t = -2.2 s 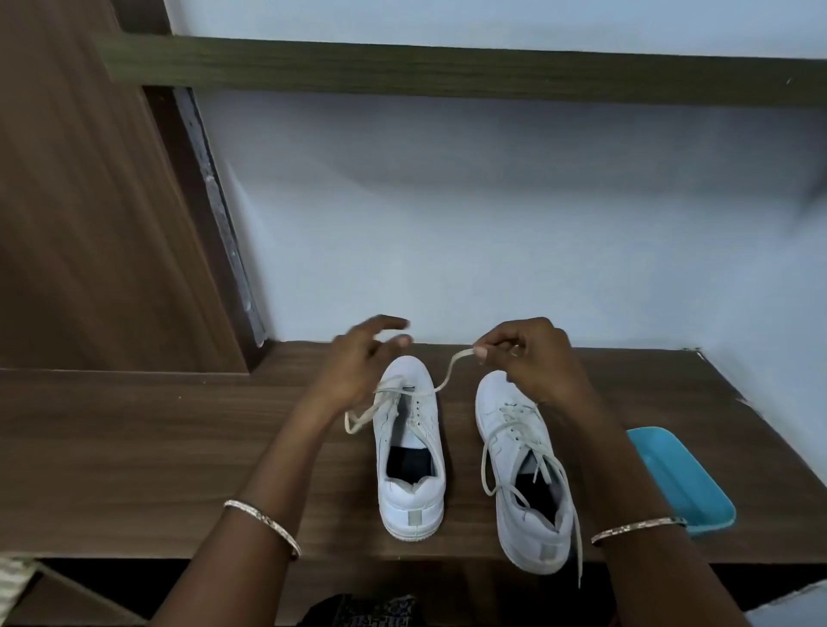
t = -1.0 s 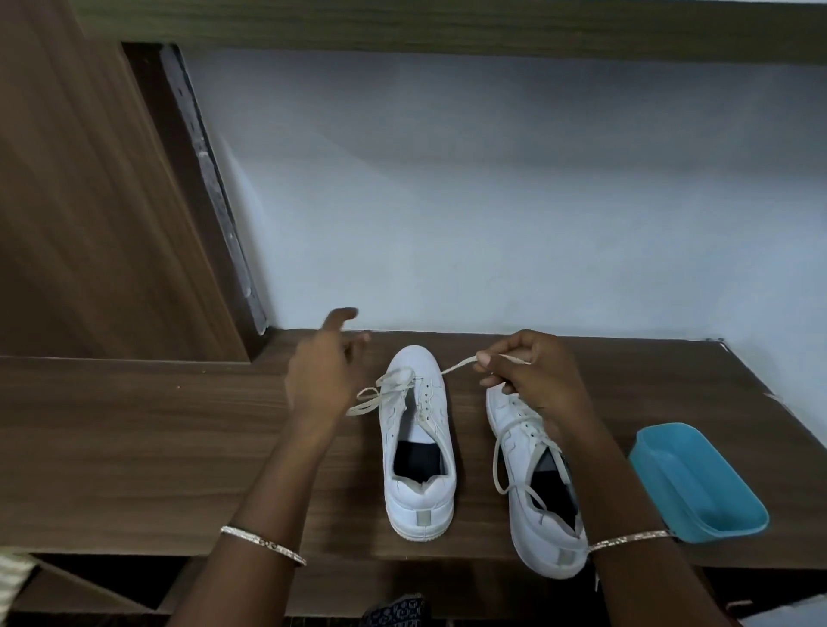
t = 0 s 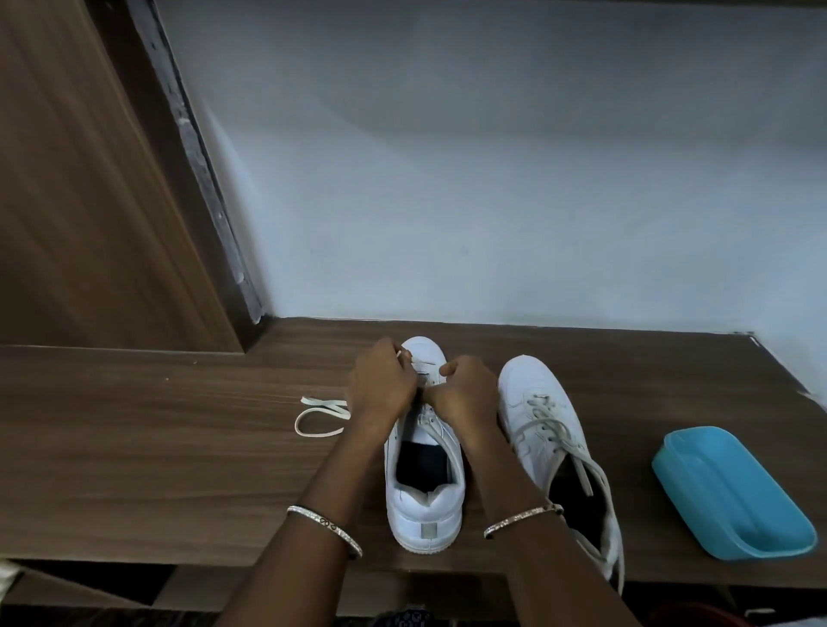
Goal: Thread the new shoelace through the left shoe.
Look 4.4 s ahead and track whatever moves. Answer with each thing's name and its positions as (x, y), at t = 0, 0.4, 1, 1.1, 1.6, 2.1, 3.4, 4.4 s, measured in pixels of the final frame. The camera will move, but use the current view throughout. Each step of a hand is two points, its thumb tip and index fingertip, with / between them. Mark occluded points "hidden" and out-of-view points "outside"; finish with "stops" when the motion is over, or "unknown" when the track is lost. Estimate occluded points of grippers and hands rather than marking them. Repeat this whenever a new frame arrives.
off-white shoelace: (331, 410) (326, 415) (328, 415) (327, 415) (326, 416) (329, 416) (337, 414) (414, 380)
left hand: (399, 350)/(400, 357) (420, 365)/(422, 367) (425, 378)/(420, 385) (424, 381)/(419, 387) (422, 385)/(416, 384) (430, 362)/(419, 389) (422, 385)/(419, 389) (358, 353)/(369, 356)
right hand: (419, 385)/(444, 370) (432, 370)/(450, 398) (454, 383)/(447, 391) (452, 382)/(444, 387) (445, 387)/(433, 371) (441, 384)/(438, 373) (447, 388)/(438, 374) (498, 354)/(497, 350)

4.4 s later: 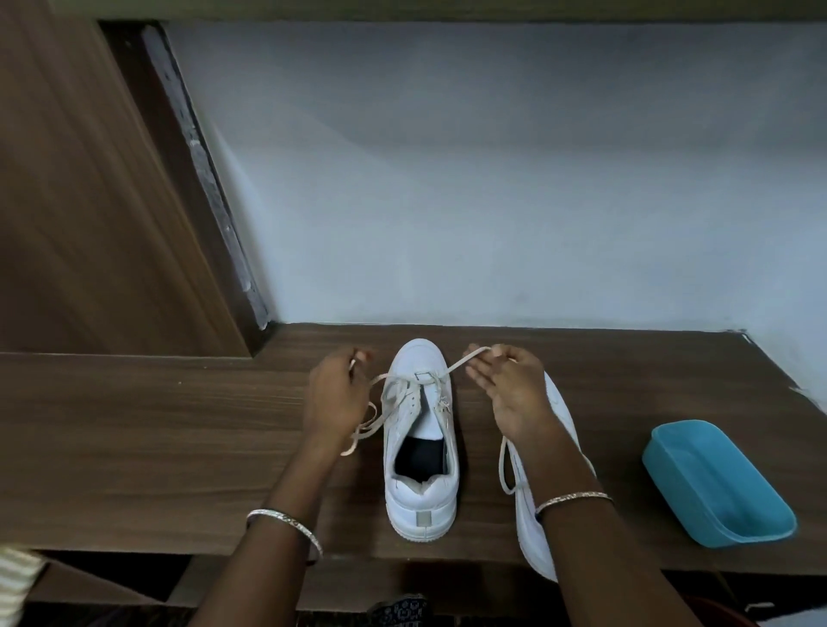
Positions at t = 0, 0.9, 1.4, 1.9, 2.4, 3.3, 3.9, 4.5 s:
white sneaker: (421, 440) (421, 440) (421, 439) (420, 439) (420, 439) (408, 455) (412, 453) (421, 448)
off-white shoelace: (411, 379) (413, 383) (421, 376) (427, 380) (422, 378) (410, 393) (402, 396) (419, 381)
left hand: (358, 355)/(369, 357) (392, 401)/(386, 409) (398, 393)/(398, 392) (383, 393)/(366, 389) (373, 367)/(393, 384) (335, 308)/(340, 319) (387, 398)/(374, 418) (354, 359)/(362, 364)
right hand: (491, 354)/(489, 350) (449, 382)/(456, 389) (493, 346)/(486, 352) (464, 385)/(476, 389) (457, 373)/(456, 384) (443, 397)/(443, 403) (415, 389)/(419, 395) (464, 376)/(459, 392)

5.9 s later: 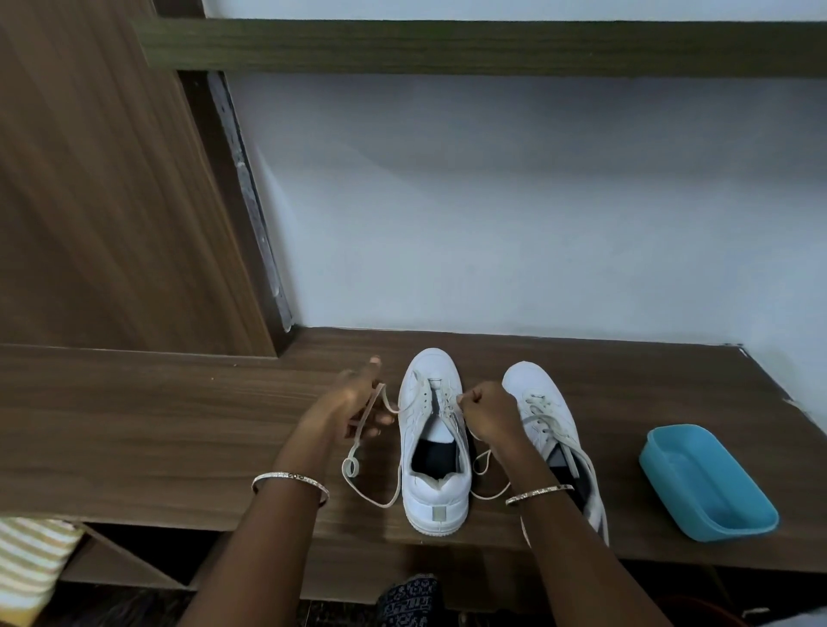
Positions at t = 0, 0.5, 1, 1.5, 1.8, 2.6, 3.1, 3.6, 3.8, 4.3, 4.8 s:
off-white shoelace: (420, 398) (416, 380) (447, 330) (439, 233) (428, 219) (421, 285) (418, 277) (465, 271) (483, 298) (508, 276) (512, 318)
left hand: (379, 358)/(389, 397) (406, 346)/(415, 338) (445, 291)/(463, 289) (442, 175)/(465, 195) (427, 186)/(447, 204) (430, 136)/(480, 108) (406, 166)/(440, 160) (412, 327)/(435, 321) (427, 366)/(444, 367) (484, 222)/(531, 260) (502, 287)/(531, 313)
right hand: (464, 398)/(470, 416) (461, 398)/(466, 417) (474, 254)/(463, 256) (563, 63)/(523, 71) outside (431, 231)/(446, 171) (410, 324)/(364, 303) (554, 165)/(549, 167) (554, 184)/(545, 183) (524, 178)/(519, 164) (519, 183)/(508, 183)

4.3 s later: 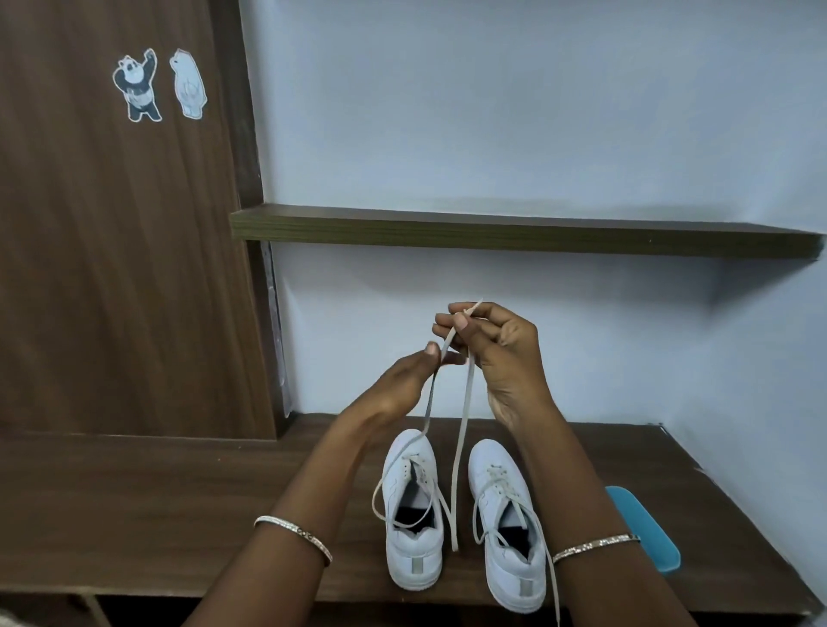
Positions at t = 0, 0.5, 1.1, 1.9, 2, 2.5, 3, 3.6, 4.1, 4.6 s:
off-white shoelace: (452, 368) (457, 393) (456, 381) (442, 368) (438, 367) (426, 354) (442, 397) (453, 504) (452, 517) (466, 498)
left hand: (438, 338)/(467, 359) (451, 375)/(471, 391) (434, 367)/(437, 400) (415, 463)/(407, 448) (435, 486)/(408, 457) (428, 489)/(388, 457) (412, 471)/(397, 468) (390, 465)/(394, 470) (419, 463)/(410, 466) (431, 449)/(434, 446)
right hand: (456, 318)/(454, 309) (454, 319)/(450, 317) (507, 335)/(488, 354) (447, 340)/(432, 365) (445, 336)/(431, 358) (424, 315)/(409, 331) (432, 377)/(425, 399) (426, 541)/(423, 502) (432, 471)/(438, 470) (432, 424)/(428, 452)

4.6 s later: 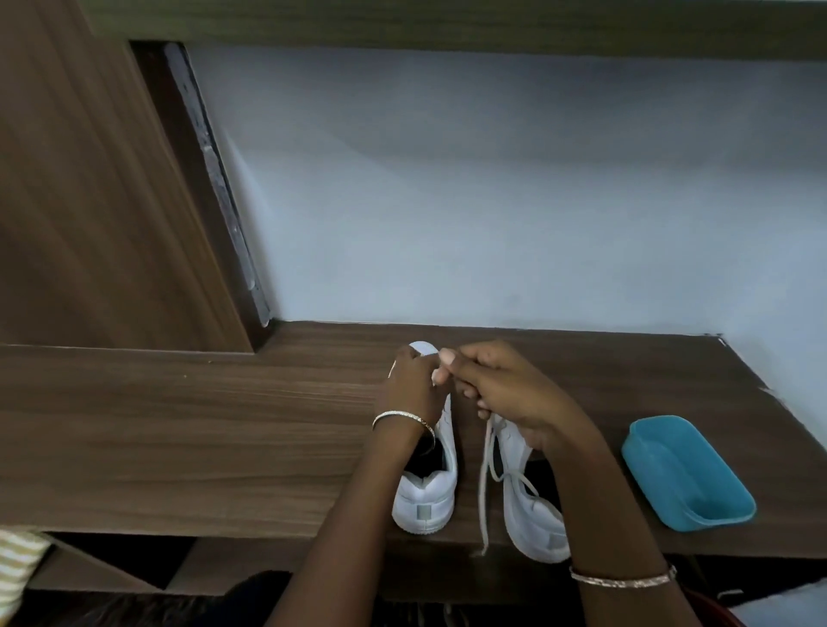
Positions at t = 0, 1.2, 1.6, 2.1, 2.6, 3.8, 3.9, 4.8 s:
off-white shoelace: (487, 440) (468, 338) (477, 366) (464, 408) (445, 367) (410, 381) (404, 383) (407, 362)
left hand: (441, 373)/(444, 368) (433, 350)/(444, 373) (392, 372)/(400, 362) (422, 387)/(416, 384) (419, 388)/(408, 400) (395, 383)/(400, 384) (381, 372)/(387, 375) (414, 376)/(417, 375)
right hand: (444, 348)/(437, 384) (558, 304)/(542, 336) (600, 297)/(577, 282) (466, 358)/(458, 364) (430, 377)/(434, 375) (406, 376)/(421, 385) (421, 358)/(436, 379) (432, 331)/(417, 329)

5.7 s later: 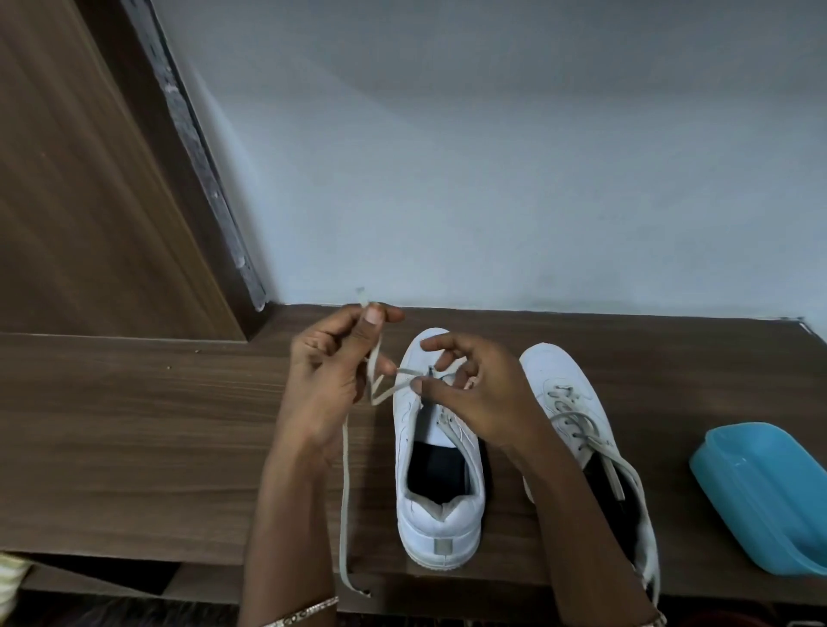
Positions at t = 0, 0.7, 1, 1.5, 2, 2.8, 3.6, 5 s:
off-white shoelace: (385, 385) (370, 390) (364, 375) (423, 349) (410, 360) (402, 387) (395, 389) (410, 390)
left hand: (372, 307)/(397, 311) (338, 306)/(368, 305) (325, 326)/(365, 340) (409, 364)/(420, 362) (386, 326)/(403, 320) (302, 342)/(312, 287) (356, 360)/(377, 365) (397, 393)/(402, 401)
right hand: (410, 383)/(422, 351) (382, 414)/(379, 389) (380, 381)/(372, 383) (472, 315)/(452, 301) (451, 390)/(458, 352) (523, 347)/(478, 364) (422, 387)/(428, 376) (420, 393)/(418, 389)

